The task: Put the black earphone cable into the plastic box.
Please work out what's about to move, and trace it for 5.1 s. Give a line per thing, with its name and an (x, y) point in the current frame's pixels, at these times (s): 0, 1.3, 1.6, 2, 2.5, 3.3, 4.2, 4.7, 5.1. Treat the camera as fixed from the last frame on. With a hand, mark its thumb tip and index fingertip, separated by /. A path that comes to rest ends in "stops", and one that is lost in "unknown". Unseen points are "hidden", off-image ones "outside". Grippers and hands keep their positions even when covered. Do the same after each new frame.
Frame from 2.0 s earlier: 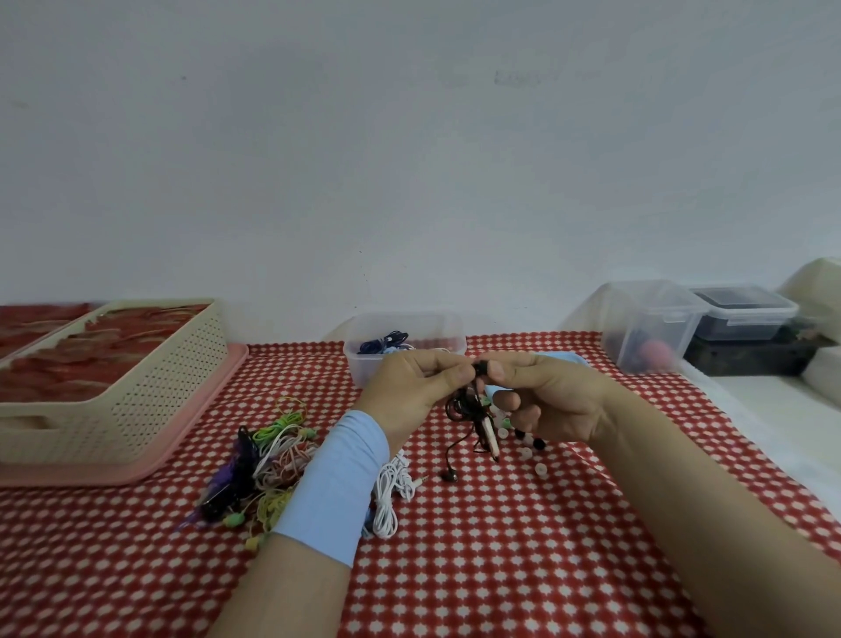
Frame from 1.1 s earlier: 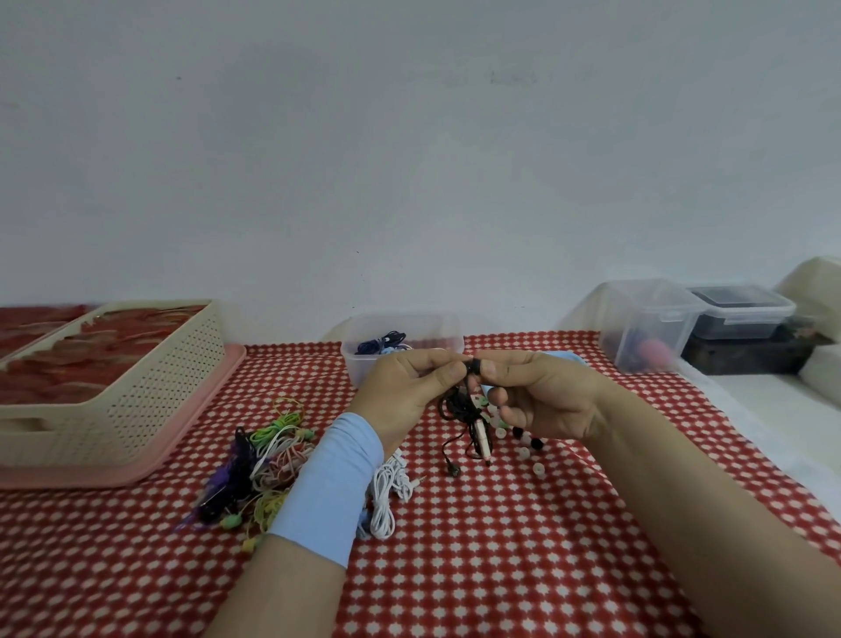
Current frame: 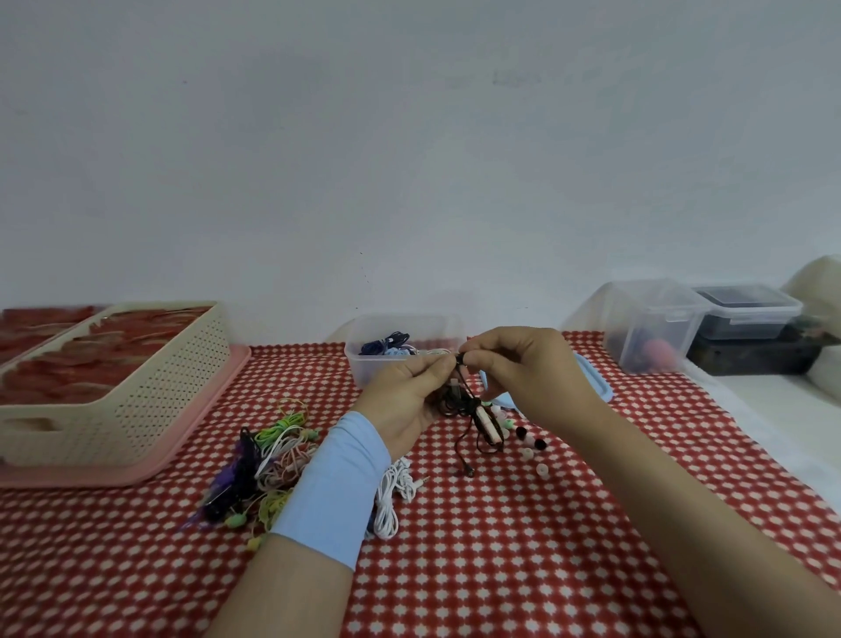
black earphone cable: (464, 405) (453, 409) (450, 410) (446, 410) (450, 420) (458, 429) (440, 442) (438, 439) (455, 436)
black ear tip: (461, 358) hidden (463, 352) (466, 354) (470, 370) (464, 364) (458, 454) hidden hidden
black ear tip: (520, 433) (520, 433) (520, 433) (520, 433) (520, 433) (520, 433) hidden hidden (474, 375)
left hand: (451, 359)/(471, 359) (458, 358)/(464, 348) (454, 356)/(458, 349) (453, 359)/(460, 355) (461, 371)/(471, 364) (458, 370)/(459, 367) (459, 416)/(465, 405) (469, 418)/(477, 412) (451, 377)/(456, 372)
right hand: (470, 355)/(464, 356) (467, 355)/(461, 363) (468, 358)/(462, 350) (468, 364)/(461, 352) (473, 373)/(460, 375) (468, 369)/(458, 363) (512, 435)/(510, 433) (492, 389)/(481, 386) (478, 377)/(468, 378)

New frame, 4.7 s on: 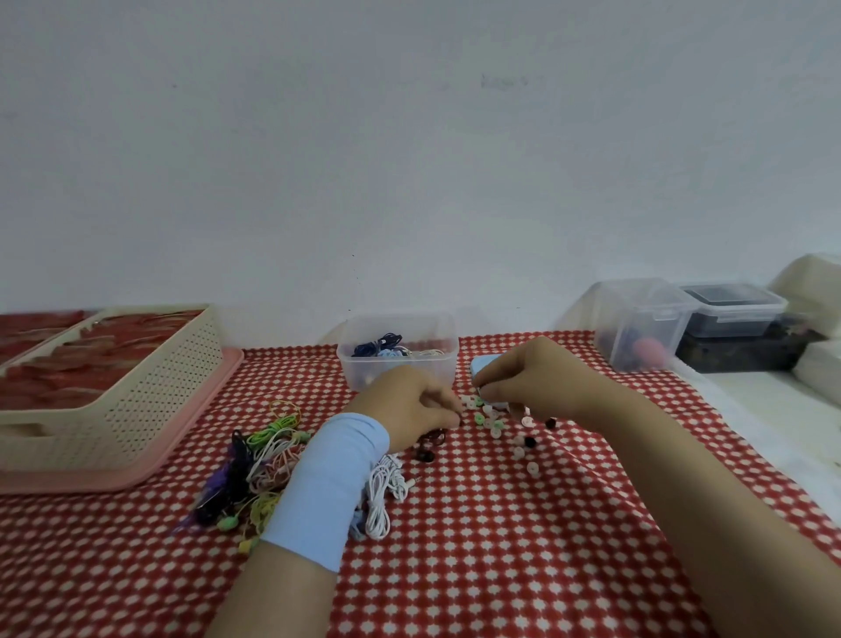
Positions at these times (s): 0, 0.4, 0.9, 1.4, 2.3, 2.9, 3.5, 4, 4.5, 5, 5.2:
black earphone cable: (430, 439) (447, 435) (450, 432) (450, 435) (454, 423) (448, 424) (440, 427) (447, 422) stops
black ear tip: hidden (464, 374) (460, 371) (462, 372) (457, 369) (456, 362) stops
left hand: (460, 417)/(468, 412) (442, 377)/(447, 372) (448, 372)/(455, 368) (457, 376)/(460, 368) (447, 375)/(452, 363) (449, 368)/(458, 358) (447, 362)/(454, 367) (441, 363)/(449, 363) (440, 367)/(446, 360) (444, 363)/(451, 354) (444, 370)/(451, 357)
right hand: (483, 389)/(472, 386) (469, 377)/(459, 378) (464, 378)/(451, 374) (463, 379)/(451, 378) (461, 371)/(454, 362) (460, 366)/(455, 356) (452, 371)/(442, 360) (454, 360)/(449, 338) (464, 360)/(452, 365) (464, 356)/(451, 348) (463, 358)/(452, 355)

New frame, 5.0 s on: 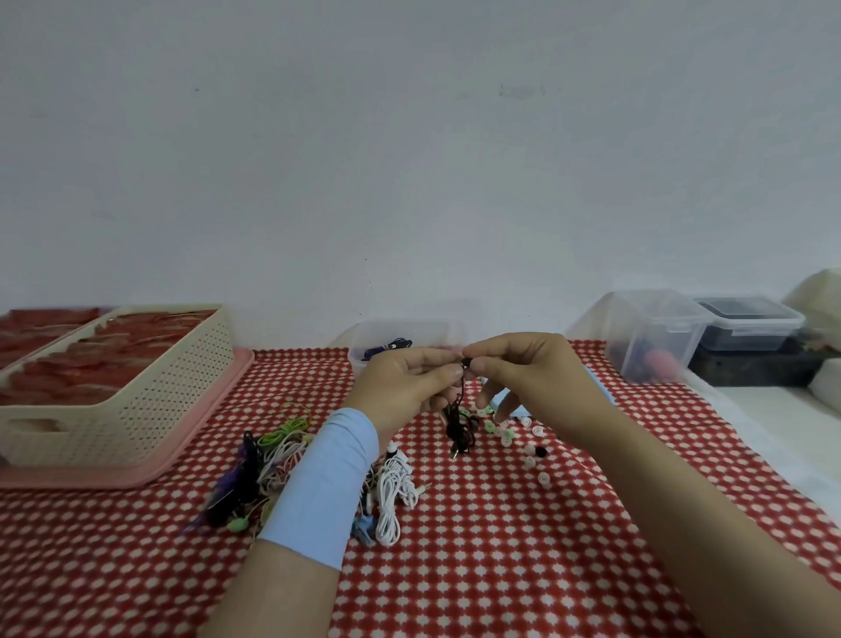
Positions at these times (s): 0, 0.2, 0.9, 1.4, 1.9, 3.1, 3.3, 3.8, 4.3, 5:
black earphone cable: (459, 428) (460, 432) (465, 443) (465, 441) (461, 430) (465, 451) (466, 448) (463, 438) (444, 409) (409, 339)
black ear tip: (467, 362) (467, 367) (472, 385) (472, 386) (465, 375) (472, 385) (473, 386) (470, 378) (447, 344) hidden
left hand: (457, 370)/(464, 361) (456, 377)/(464, 364) (459, 393)/(466, 375) (461, 393)/(465, 377) (457, 383)/(458, 369) (465, 396)/(470, 380) (464, 394)/(473, 380) (464, 388)/(468, 372) (442, 355)/(446, 349) (383, 333)/(374, 340)
right hand: (477, 363)/(464, 356) (476, 365)/(465, 362) (478, 384)/(467, 386) (475, 385)/(467, 385) (471, 374)/(468, 371) (476, 386)/(462, 383) (479, 388)/(461, 383) (487, 371)/(471, 367) (450, 424)/(452, 414) (421, 339)/(429, 331)

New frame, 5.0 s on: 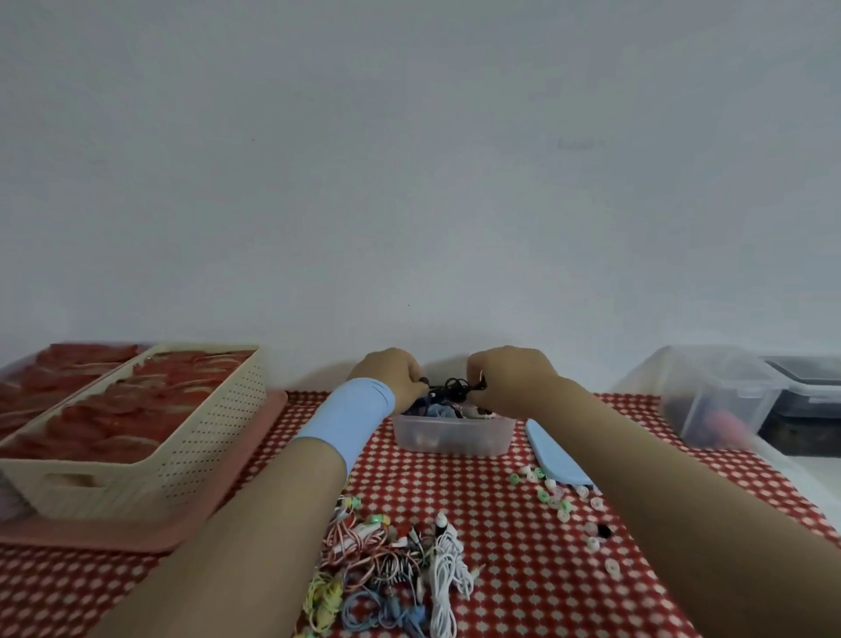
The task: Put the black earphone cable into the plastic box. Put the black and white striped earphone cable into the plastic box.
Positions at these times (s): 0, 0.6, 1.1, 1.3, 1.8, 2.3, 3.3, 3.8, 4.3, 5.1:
black earphone cable: (452, 391) (437, 402) (470, 405) stops
small white earphone bundle: (460, 570) (460, 570) (464, 565) (489, 531) (479, 505) (470, 466) (481, 446) (509, 435) (547, 516) (496, 516)
long coiled white earphone cable: (442, 588) (442, 588) (442, 588) (462, 547) (463, 519) (471, 514) (462, 541) (415, 561) stops
black and white striped earphone cable: (402, 563) (402, 563) (402, 563) (441, 539) (459, 536) (460, 527) (465, 525) stops
left hand: (426, 384)/(417, 392) (408, 403)/(416, 397) (440, 494)/(446, 489) (486, 497)/(480, 471) (439, 472)/(455, 464) (447, 466)/(446, 470) (495, 495)/(469, 414) (479, 474)/(473, 418) (531, 520)/(541, 520) (502, 460)/(513, 467)
right hand: (465, 392)/(473, 382) (443, 389)/(437, 395) (449, 535)/(446, 512) (472, 490)/(479, 486) (456, 478)/(452, 441) (475, 490)/(469, 440) (493, 454)/(482, 406) (529, 434)/(521, 391) (554, 483)/(546, 477) (555, 521)/(541, 507)

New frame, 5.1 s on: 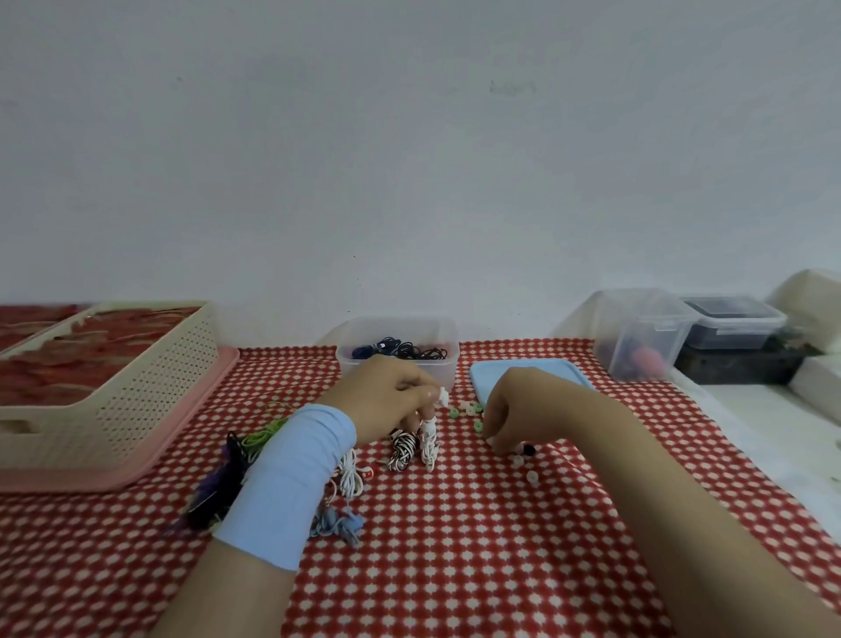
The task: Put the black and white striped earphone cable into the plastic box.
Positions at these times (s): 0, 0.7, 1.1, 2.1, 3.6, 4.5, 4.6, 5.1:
small white earphone bundle: (428, 438) (437, 430) (434, 428) (443, 430) (441, 456) (429, 453) (427, 452) (427, 431)
white ear tip: hidden (454, 366) (448, 371) (445, 376) (450, 402) hidden hidden hidden
left hand: (433, 388)/(445, 395) (435, 378)/(450, 368) (436, 378)/(444, 371) (444, 379)/(443, 370) (441, 403)/(450, 399) (422, 418)/(427, 411) (423, 416)/(426, 423) (432, 384)/(427, 386)
right hand: (487, 444)/(476, 434) (459, 371)/(451, 369) (453, 372)/(437, 372) (451, 375)/(446, 371) (474, 407)/(464, 397) (456, 417)/(447, 410) (451, 416)/(446, 414) (446, 391)/(443, 392)

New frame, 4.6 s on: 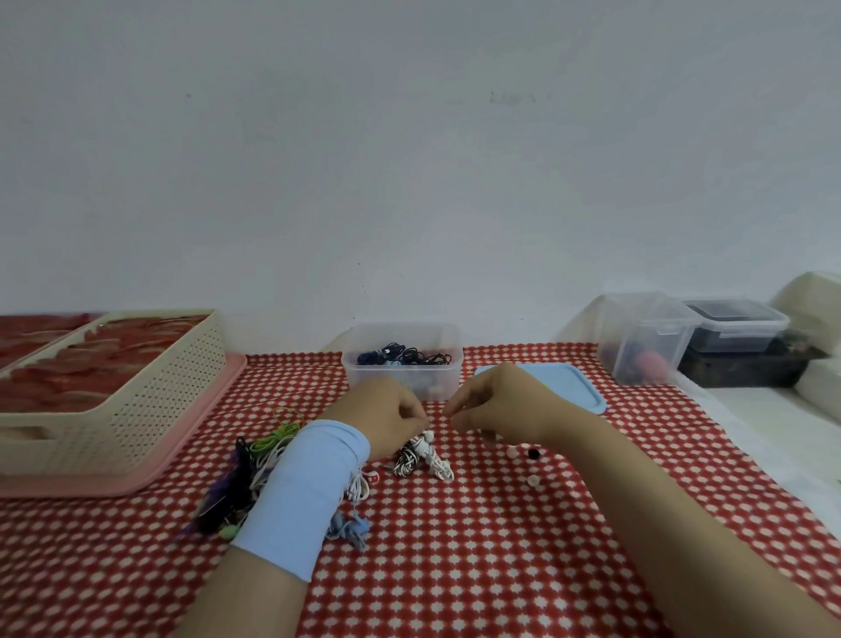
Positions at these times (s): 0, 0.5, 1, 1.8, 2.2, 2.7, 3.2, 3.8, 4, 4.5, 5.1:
small white earphone bundle: (432, 456) (432, 436) (433, 419) (448, 427) (436, 414) (434, 417) (436, 418) (441, 429) (443, 437) (438, 392) (414, 360)
white ear tip: hidden (448, 391) (456, 368) (460, 373) (448, 365) (448, 372) (451, 374) (458, 380) (460, 389) (439, 350) hidden
left hand: (428, 421)/(431, 427) (436, 389)/(431, 391) (436, 371)/(447, 373) (449, 380)/(463, 377) (435, 367)/(449, 375) (443, 372)/(451, 381) (444, 383)/(447, 376) (448, 384)/(453, 376) (451, 393)/(455, 384) (435, 355)/(437, 349) (382, 347)/(389, 344)
right hand: (455, 421)/(450, 419) (450, 395)/(447, 396) (460, 374)/(443, 377) (458, 380)/(449, 389) (459, 371)/(447, 355) (450, 378)/(445, 366) (455, 380)/(452, 370) (464, 383)/(449, 381) (463, 394)/(450, 390) (434, 401)/(432, 400) (420, 355)/(423, 354)

